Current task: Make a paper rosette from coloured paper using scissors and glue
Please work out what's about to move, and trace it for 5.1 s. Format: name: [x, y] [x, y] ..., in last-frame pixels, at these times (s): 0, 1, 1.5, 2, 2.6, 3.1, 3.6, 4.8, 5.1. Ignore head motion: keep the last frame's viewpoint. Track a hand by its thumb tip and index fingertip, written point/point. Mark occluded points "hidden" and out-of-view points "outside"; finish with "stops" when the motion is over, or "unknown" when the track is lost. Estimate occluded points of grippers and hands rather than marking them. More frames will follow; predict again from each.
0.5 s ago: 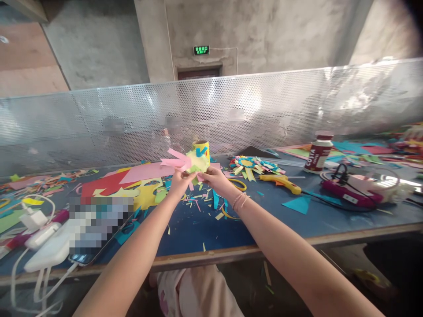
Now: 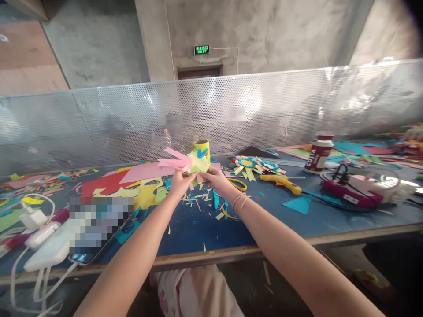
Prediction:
green paper rosette with pink ribbon tails: [195, 163] [195, 165] [195, 167] [194, 167] [195, 166] [195, 167] [191, 166] [196, 178] [196, 178]
left hand: [198, 172]/[195, 170] [197, 175]/[191, 176] [196, 176]/[190, 183] stops

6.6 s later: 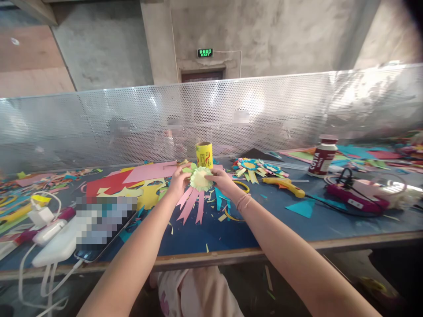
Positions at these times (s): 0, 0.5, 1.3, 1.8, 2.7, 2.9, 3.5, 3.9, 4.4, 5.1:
green paper rosette with pink ribbon tails: [199, 182] [199, 183] [198, 190] [199, 196] stops
red and yellow handled scissors: [241, 186] [241, 186] [241, 186] [241, 186] [241, 186] [241, 186] [241, 186] [241, 186] [225, 184] [225, 179]
left hand: [191, 174]/[190, 164] [191, 174]/[190, 165] [189, 182]/[187, 178] [201, 179]/[201, 180] [199, 178]/[197, 184] [199, 178]/[197, 184] [200, 178]/[196, 184] [196, 176]/[194, 183] [184, 170]/[179, 179] [176, 178]/[178, 176]
right hand: [202, 177]/[204, 175] [202, 178]/[204, 176] [206, 180]/[208, 174] [202, 181]/[203, 182] [199, 183]/[202, 185] [200, 183]/[202, 185] [200, 183]/[203, 187] [203, 178]/[205, 183] [224, 184]/[224, 182] [228, 183]/[227, 182]

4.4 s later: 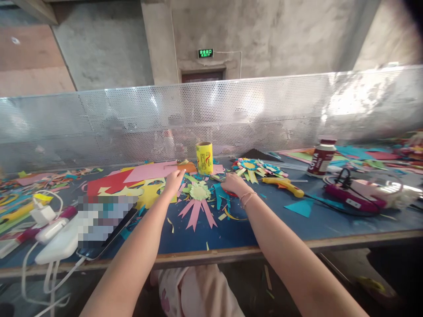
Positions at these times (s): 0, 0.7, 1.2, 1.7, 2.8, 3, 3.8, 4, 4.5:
blue paper scrap: [221, 195] [221, 195] [220, 192] [206, 178] [198, 169] [199, 169] [216, 171] [197, 168] [194, 166]
red and yellow handled scissors: [225, 183] [225, 178] [241, 183] [241, 183] [241, 183] [241, 183] [244, 182] [244, 182] [236, 180]
left hand: [185, 170]/[179, 179] [177, 178]/[179, 175] [181, 179]/[182, 176] [199, 179]/[197, 176] [198, 173]/[199, 177] [199, 174]/[199, 178] [207, 183]/[203, 186] [198, 180]/[196, 178] [190, 173]/[190, 176]
right hand: [224, 184]/[224, 182] [228, 183]/[227, 182] [217, 192]/[216, 181] [210, 181]/[206, 167] [201, 183]/[202, 176] [202, 182]/[202, 177] unknown

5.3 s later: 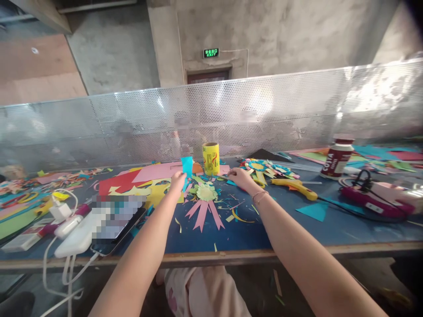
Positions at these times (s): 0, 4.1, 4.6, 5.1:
blue paper scrap: [187, 166] [180, 164] [177, 176] [174, 180]
red and yellow handled scissors: [229, 178] [239, 169] [238, 168] [234, 167]
left hand: [187, 174]/[188, 174] [181, 167]/[181, 166] [175, 173]/[174, 171] [219, 168]/[219, 169]
right hand: [230, 177]/[227, 177] [227, 168]/[234, 163] [224, 169]/[231, 161] [218, 172]/[227, 163]

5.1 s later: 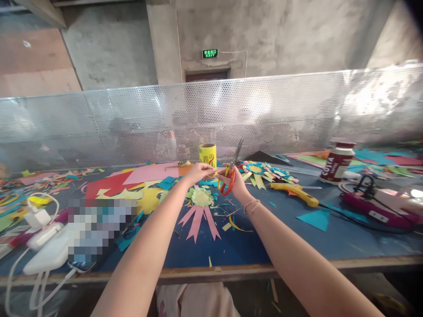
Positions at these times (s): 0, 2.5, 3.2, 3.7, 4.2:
yellow paper sheet with cut-outs: [151, 199] [149, 181] [142, 175] [138, 171] [145, 150]
left hand: [216, 170]/[216, 172] [140, 163]/[139, 164] unknown

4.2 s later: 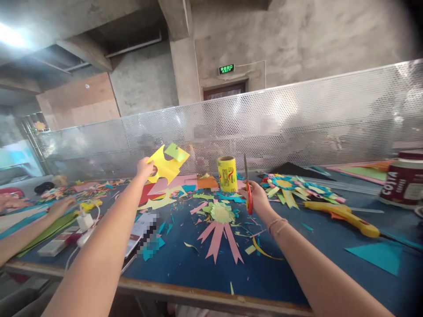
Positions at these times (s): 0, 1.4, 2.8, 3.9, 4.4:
yellow paper sheet with cut-outs: [167, 165] [217, 201] [215, 179] [205, 180] [196, 176]
left hand: [153, 162]/[156, 160] [200, 191]/[202, 183] [209, 193]/[205, 193] [200, 190]/[195, 195] [196, 187]/[191, 192]

